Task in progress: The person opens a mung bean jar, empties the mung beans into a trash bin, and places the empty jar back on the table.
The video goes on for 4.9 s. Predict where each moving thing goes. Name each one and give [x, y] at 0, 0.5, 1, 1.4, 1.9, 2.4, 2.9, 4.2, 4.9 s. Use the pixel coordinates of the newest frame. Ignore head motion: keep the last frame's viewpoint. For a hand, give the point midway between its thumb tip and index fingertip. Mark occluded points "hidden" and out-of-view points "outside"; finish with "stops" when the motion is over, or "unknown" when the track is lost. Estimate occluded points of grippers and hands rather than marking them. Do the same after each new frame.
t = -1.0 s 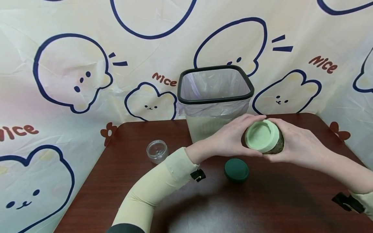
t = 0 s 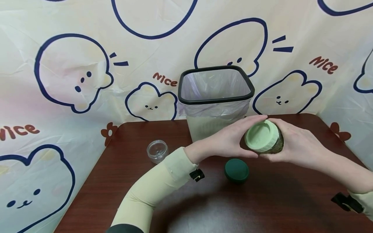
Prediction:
light green jar lid: [262, 136] [259, 133] [249, 132] [232, 140] [207, 156] [192, 173] [188, 175] stops
left hand: [259, 136] [257, 134] [248, 132] [231, 140] [206, 157] [189, 174] [185, 177] [175, 128] [185, 91]

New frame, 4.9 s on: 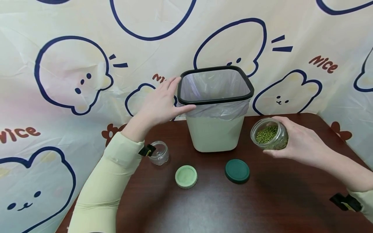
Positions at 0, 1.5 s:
clear jar of mung beans: [270, 135] [266, 62]
left hand: [184, 92] [193, 90]
right hand: [264, 135] [262, 63]

